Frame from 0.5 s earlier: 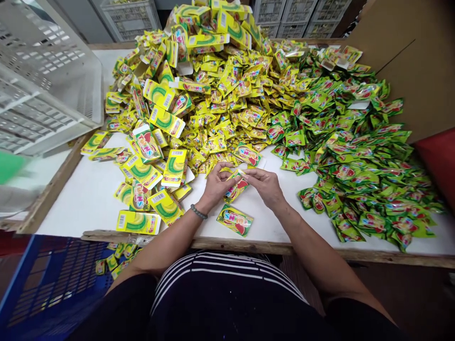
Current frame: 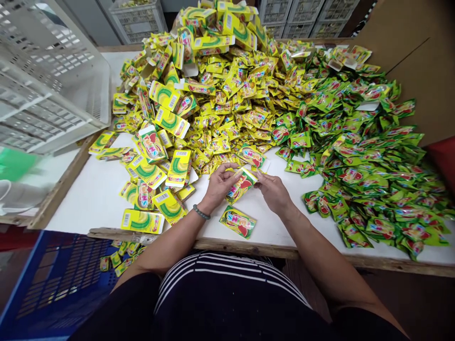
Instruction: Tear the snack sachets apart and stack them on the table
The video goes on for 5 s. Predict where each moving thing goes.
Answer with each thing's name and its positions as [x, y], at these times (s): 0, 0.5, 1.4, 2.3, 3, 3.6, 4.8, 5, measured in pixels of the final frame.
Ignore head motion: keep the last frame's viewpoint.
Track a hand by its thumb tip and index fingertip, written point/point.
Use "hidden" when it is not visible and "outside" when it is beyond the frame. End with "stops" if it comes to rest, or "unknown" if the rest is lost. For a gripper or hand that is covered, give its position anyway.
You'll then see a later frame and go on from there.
green and yellow watermelon snack box: [241, 185] [233, 189] [238, 223] stops
watermelon snack box with open white flap: [252, 156] [252, 156] [286, 161] [234, 188] [231, 192] [234, 194] [240, 193] [238, 179]
small yellow snack sachet: hidden hidden [259, 172] [256, 172] [251, 176] [246, 184] [242, 180] hidden
left hand: [243, 175]/[238, 168] [240, 177]/[232, 165] [250, 169]/[251, 157] [242, 183]/[236, 174] [243, 183]/[240, 176] [247, 191]/[246, 180] [252, 188]/[250, 178] [242, 169]/[236, 160]
right hand: [254, 175]/[243, 175] [238, 189]/[234, 172] [281, 160]/[281, 159] [257, 170]/[257, 158] [251, 175]/[252, 171] [245, 182]/[250, 178] [250, 184]/[244, 165] [260, 169]/[261, 162]

